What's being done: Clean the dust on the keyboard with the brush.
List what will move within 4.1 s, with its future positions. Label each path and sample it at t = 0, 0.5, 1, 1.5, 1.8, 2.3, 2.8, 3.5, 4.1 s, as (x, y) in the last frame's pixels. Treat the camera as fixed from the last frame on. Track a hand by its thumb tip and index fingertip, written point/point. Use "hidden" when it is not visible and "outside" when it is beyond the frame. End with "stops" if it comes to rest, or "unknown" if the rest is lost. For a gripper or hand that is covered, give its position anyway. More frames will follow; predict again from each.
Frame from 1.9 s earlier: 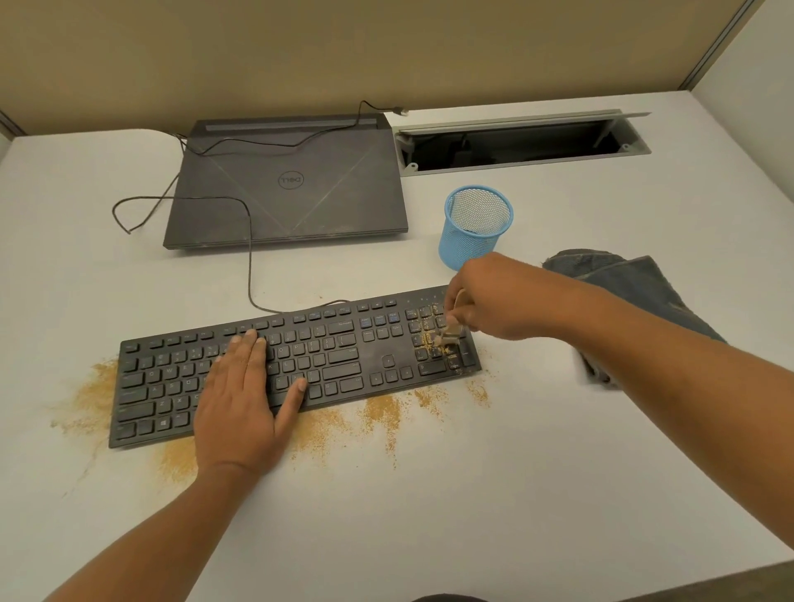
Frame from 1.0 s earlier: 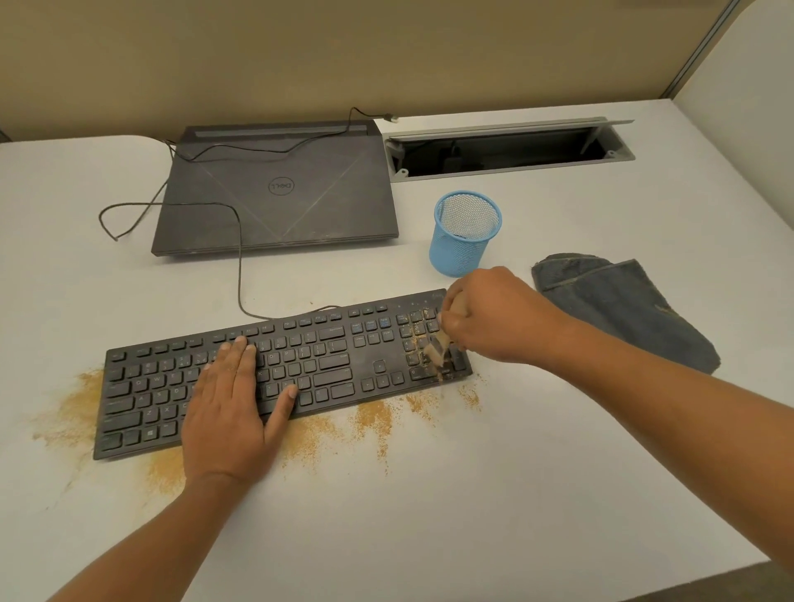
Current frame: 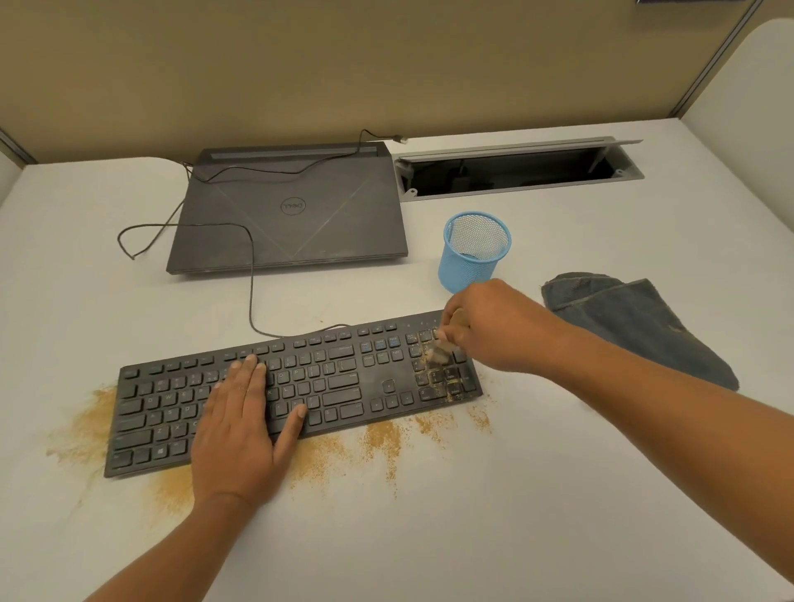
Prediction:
small wooden-handled brush: (448, 338) (437, 322) (435, 327) (414, 308) (446, 313) (452, 314) (441, 310) (458, 340) (457, 365)
right hand: (438, 321)/(449, 337) (429, 297)/(439, 317) (421, 308)/(430, 322) (399, 315)/(401, 316) (435, 311)/(440, 320) (446, 290)/(460, 311) (434, 296)/(445, 308) (448, 315)/(462, 338) (454, 346)/(461, 362)

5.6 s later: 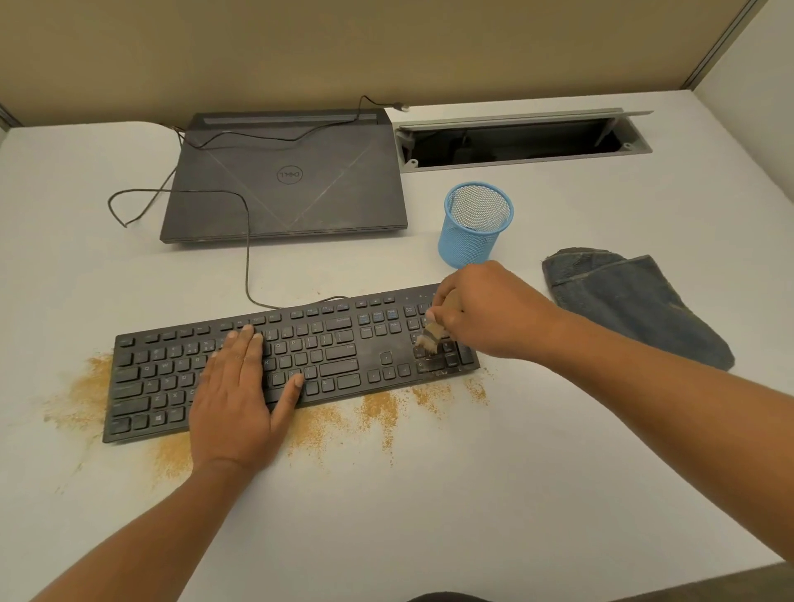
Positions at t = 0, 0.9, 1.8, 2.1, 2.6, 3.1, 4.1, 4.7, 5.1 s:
small wooden-handled brush: (439, 326) (423, 350) (404, 353) (442, 346) (452, 367) (427, 351) (399, 354) (443, 336) (468, 349)
right hand: (427, 308)/(435, 322) (416, 329)/(433, 351) (390, 347)/(399, 353) (440, 342)/(442, 356) (442, 359)/(442, 382) (412, 347)/(421, 359) (393, 346)/(398, 354) (446, 324)/(454, 341) (464, 335)/(464, 345)

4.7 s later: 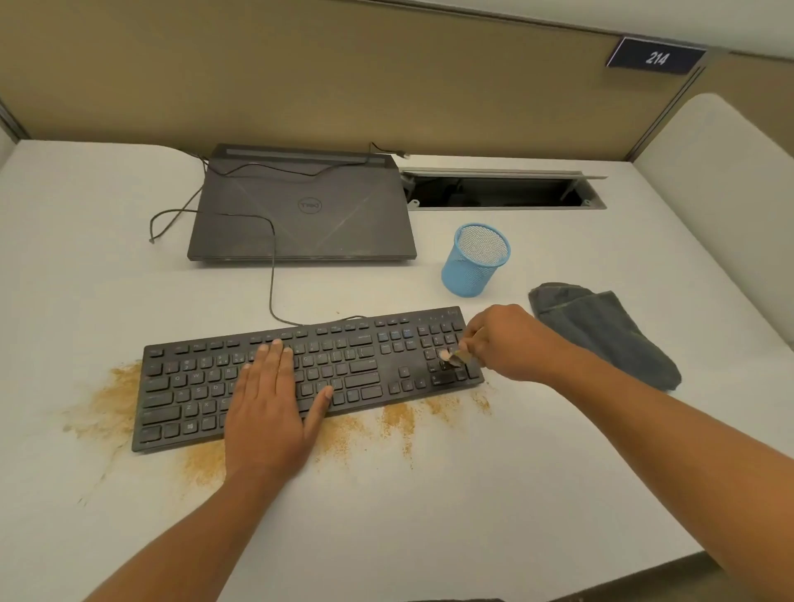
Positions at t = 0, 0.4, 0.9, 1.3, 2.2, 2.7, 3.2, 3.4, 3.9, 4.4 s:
small wooden-handled brush: (463, 350) (482, 361) (475, 363) (472, 350) (460, 327) (450, 339) (454, 340) (459, 333) (473, 345) (489, 383)
right hand: (467, 339)/(471, 355) (481, 349)/(480, 358) (472, 343)/(486, 358) (477, 328)/(484, 349) (462, 318)/(459, 328) (448, 316)/(446, 330) (452, 338)/(449, 345) (455, 335)/(455, 338) (475, 346)/(479, 348) (490, 378)/(492, 383)

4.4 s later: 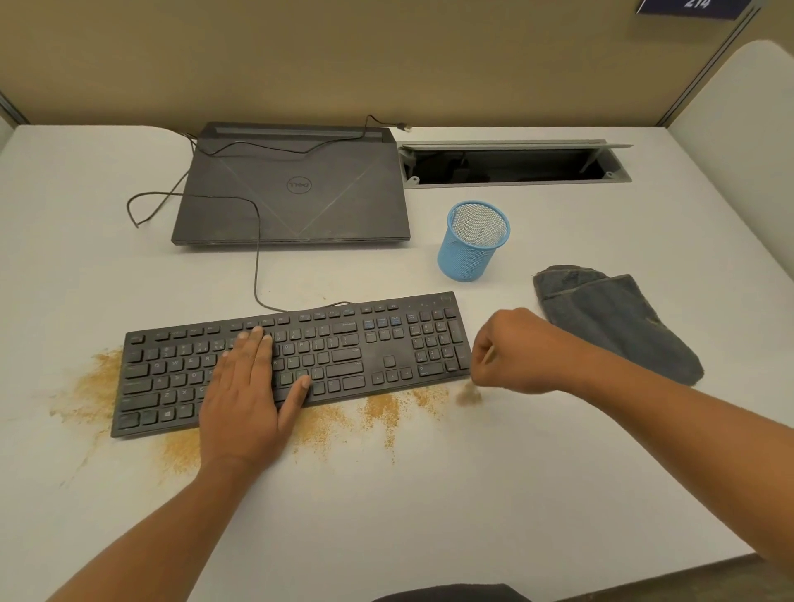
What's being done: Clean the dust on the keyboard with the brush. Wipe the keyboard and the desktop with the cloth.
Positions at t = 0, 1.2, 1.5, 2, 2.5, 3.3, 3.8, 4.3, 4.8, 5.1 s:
small wooden-handled brush: (475, 376) (492, 343) (504, 377) (530, 326) (514, 323) (517, 334) stops
dark grey cloth: (614, 323) (614, 323) (614, 323) (614, 323) (614, 323) (628, 326) (614, 319) (488, 320) (126, 337) (118, 386)
left hand: (304, 374)/(264, 339) (303, 375)/(264, 338) (303, 377)/(263, 340) (304, 376)/(265, 339) (306, 376)/(267, 339) (306, 378)/(267, 342) (307, 374)/(267, 338) (228, 383)/(181, 335) (145, 438)/(117, 312) (141, 421)/(105, 299)
right hand: (474, 371)/(477, 377) (496, 346)/(481, 349) (510, 376)/(498, 386) (537, 327)/(529, 320) (522, 341)/(519, 330) (561, 314)/(584, 291) (595, 318)/(590, 285) (490, 330)/(489, 276) (205, 365)/(156, 316) (106, 430)/(113, 382)

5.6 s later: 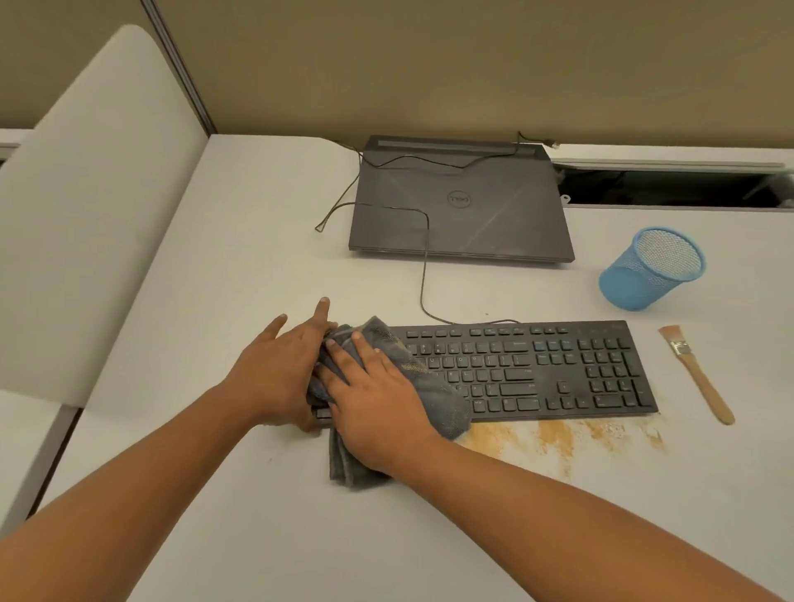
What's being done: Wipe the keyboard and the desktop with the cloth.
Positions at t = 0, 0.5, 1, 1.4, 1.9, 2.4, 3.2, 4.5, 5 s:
dark grey cloth: (391, 395) (440, 386) (613, 372) (459, 379) (388, 390) (563, 368) (629, 365) hidden (556, 447)
black wired keyboard: (481, 371) (481, 371) (481, 371) (481, 371) (481, 371) (481, 371) (481, 371) (503, 327) (501, 314)
left hand: (329, 426)/(326, 296) (333, 428)/(332, 299) (335, 431)/(333, 302) (334, 434)/(329, 296) (336, 427)/(323, 291) (336, 432)/(329, 292) (352, 435)/(351, 300) (353, 337)/(400, 205) (352, 328)/(404, 197)
right hand: (335, 397)/(322, 358) (416, 375)/(402, 326) (609, 357)/(604, 316) (427, 374)/(407, 357) (334, 383)/(326, 347) (541, 339)/(536, 305) (629, 344)/(614, 294) unknown

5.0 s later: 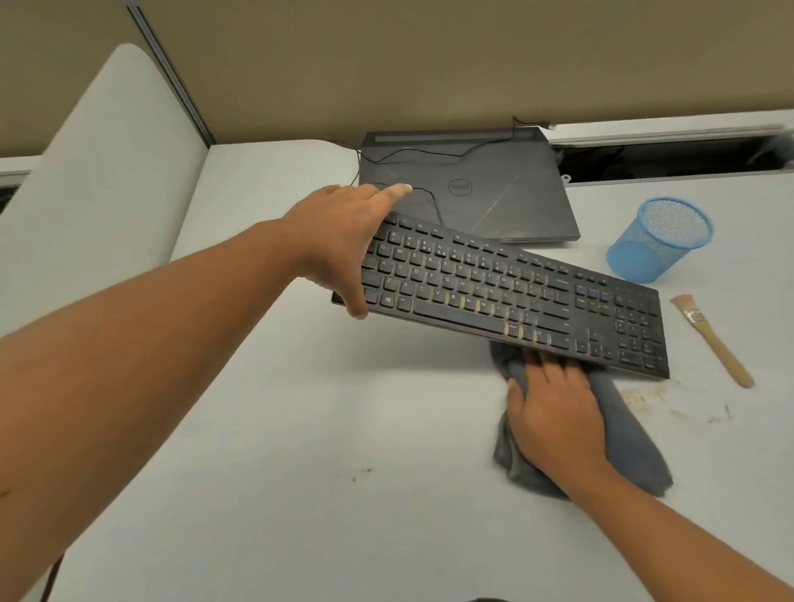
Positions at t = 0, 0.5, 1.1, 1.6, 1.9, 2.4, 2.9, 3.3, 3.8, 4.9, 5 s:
dark grey cloth: (577, 420) (600, 426) (330, 482) (552, 440) (636, 450) (707, 444) (702, 433) (640, 345) (703, 424) (708, 444) (722, 463)
black wired keyboard: (512, 294) (511, 295) (502, 298) (490, 307) (484, 314) (453, 327) (448, 336) (431, 339) (423, 342) (448, 343) (448, 343)
left hand: (367, 318)/(408, 187) (368, 328)/(402, 198) (368, 334)/(398, 210) (357, 347)/(383, 228) (347, 356)/(382, 243) (321, 392)/(346, 282) (322, 407)/(341, 303) (312, 400)/(320, 299) (300, 399)/(311, 302) (523, 424)/(487, 375) (522, 425)/(486, 377)
right hand: (521, 385)/(529, 373) (572, 405)/(546, 363) (279, 524)/(259, 495) (497, 420)/(490, 377) (580, 424)/(574, 377) (643, 416)/(636, 375) (678, 395)/(657, 360) (608, 305)/(590, 280) (665, 377)/(655, 344) (711, 382)/(706, 372) (725, 408)/(719, 389)

